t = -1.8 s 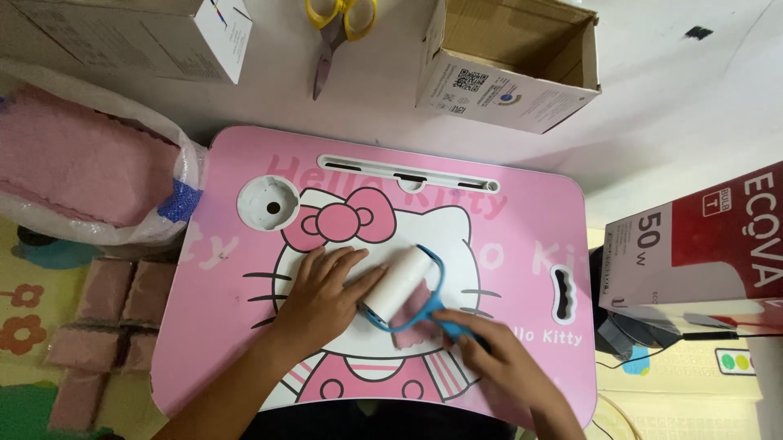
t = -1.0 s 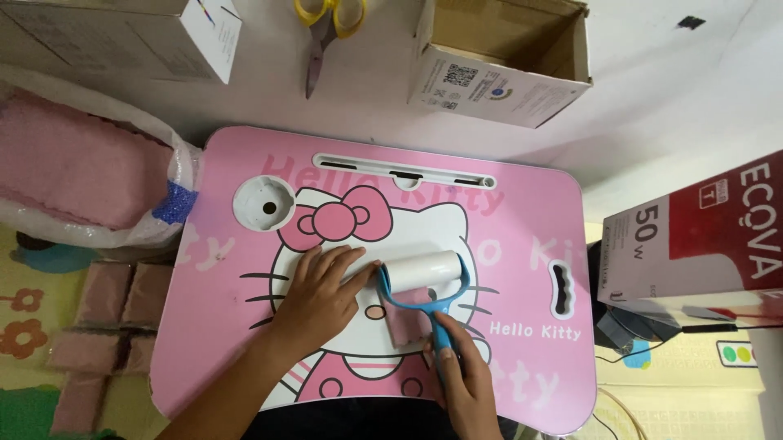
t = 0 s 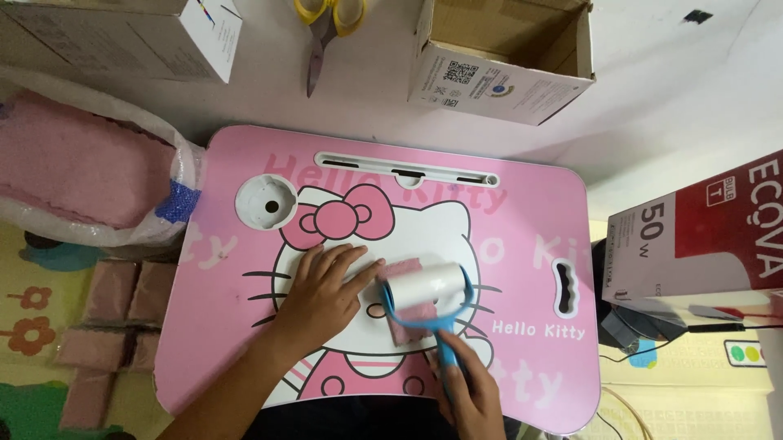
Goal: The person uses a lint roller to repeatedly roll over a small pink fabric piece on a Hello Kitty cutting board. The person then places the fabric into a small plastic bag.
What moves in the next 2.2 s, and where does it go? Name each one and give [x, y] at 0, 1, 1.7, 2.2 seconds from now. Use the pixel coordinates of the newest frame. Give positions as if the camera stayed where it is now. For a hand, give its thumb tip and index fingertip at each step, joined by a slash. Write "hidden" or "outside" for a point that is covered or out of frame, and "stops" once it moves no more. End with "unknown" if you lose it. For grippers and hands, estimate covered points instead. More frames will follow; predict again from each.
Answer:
blue lint roller: [433, 309] [427, 317] [588, 250] outside
right hand: [451, 363]/[439, 334] [463, 361]/[440, 341] [607, 334]/[604, 322] [667, 47]/[600, 30]

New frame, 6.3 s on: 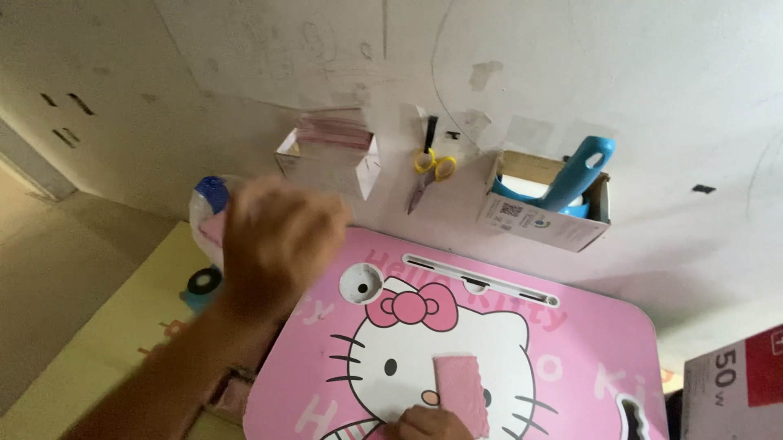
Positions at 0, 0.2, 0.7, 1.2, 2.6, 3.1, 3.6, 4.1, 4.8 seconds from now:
small pink fabric piece: [461, 392] [461, 392] [461, 392] [461, 392] [491, 382] [501, 370] [475, 367] [469, 372] [472, 381]
small clear plastic bag: hidden [413, 356] [429, 377] [444, 388] [435, 394] [449, 406] [452, 409] [450, 414] [445, 403]
left hand: [320, 204]/[338, 218] [399, 351]/[401, 339] [422, 424]/[408, 383] [417, 377]/[422, 380] [411, 377]/[411, 382] [434, 394]/[430, 396] [441, 399]/[437, 399] [447, 388]/[446, 391] [447, 379]/[446, 383]
right hand: [382, 438]/[386, 433] [430, 369]/[411, 379] [449, 376]/[447, 359] [494, 353]/[475, 342] [516, 384]/[519, 378] [526, 385]/[536, 368] [492, 367]/[492, 350] [481, 367]/[478, 354] [477, 373]/[476, 362]

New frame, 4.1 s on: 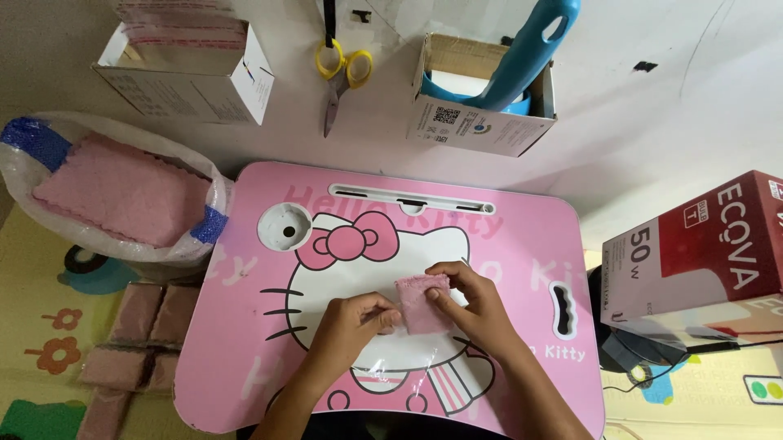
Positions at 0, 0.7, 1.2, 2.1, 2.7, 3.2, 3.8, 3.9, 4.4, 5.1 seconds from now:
small pink fabric piece: [423, 304] [426, 312] [424, 318] [415, 321] [411, 321] [409, 295] [398, 303] [399, 306] [392, 308] [398, 322]
small clear plastic bag: [407, 341] [401, 332] [398, 337] [389, 347] [390, 342] [395, 299] [404, 299] [407, 301] [406, 304] [417, 320]
left hand: [401, 317]/[400, 319] [399, 309]/[399, 312] [398, 308]/[400, 307] [400, 304]/[402, 300] [399, 300]/[405, 294] [354, 270]/[328, 234] [385, 302]/[380, 273] [388, 302]/[385, 275] [386, 306]/[384, 291] [407, 321]/[403, 292]
right hand: [433, 291]/[428, 277] [428, 296]/[426, 285] [425, 303]/[420, 291] [414, 306]/[416, 278] [420, 302]/[419, 283] [438, 299]/[425, 275] [420, 313]/[420, 279] [418, 319]/[416, 289] [418, 316]/[418, 292] [415, 306]/[418, 281]

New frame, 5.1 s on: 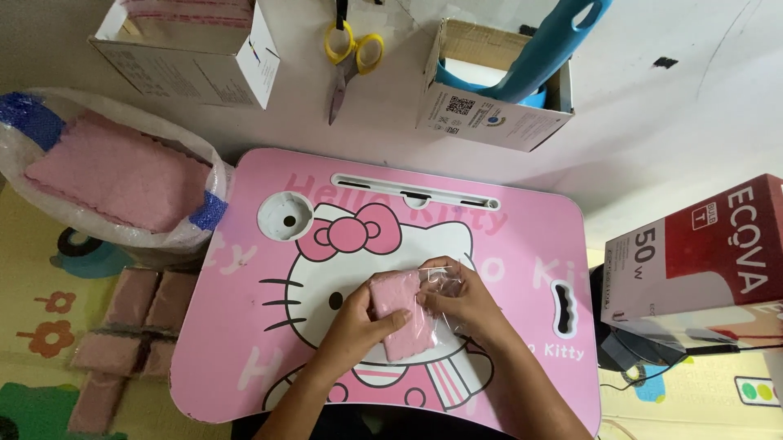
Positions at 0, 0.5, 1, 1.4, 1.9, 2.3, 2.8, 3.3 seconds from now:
small pink fabric piece: [403, 314] [378, 281] [398, 305] [398, 300] [405, 297] [410, 283] [410, 265] [413, 255]
small clear plastic bag: [418, 313] [389, 267] [399, 284] [399, 282] [406, 289] [415, 283] [414, 264] [416, 256]
left hand: [409, 313]/[405, 284] [368, 277]/[376, 258] [372, 286]/[381, 272] [368, 285]/[378, 272] [371, 278]/[381, 267] [373, 258]/[380, 262] [385, 264]/[383, 244] [402, 271]/[418, 267]
right hand: [417, 298]/[420, 273] [418, 295]/[401, 272] [424, 284]/[414, 276] [430, 277]/[414, 270] [439, 272]/[432, 265] [457, 271]/[447, 271] [441, 270]/[453, 236] [434, 275]/[442, 241]

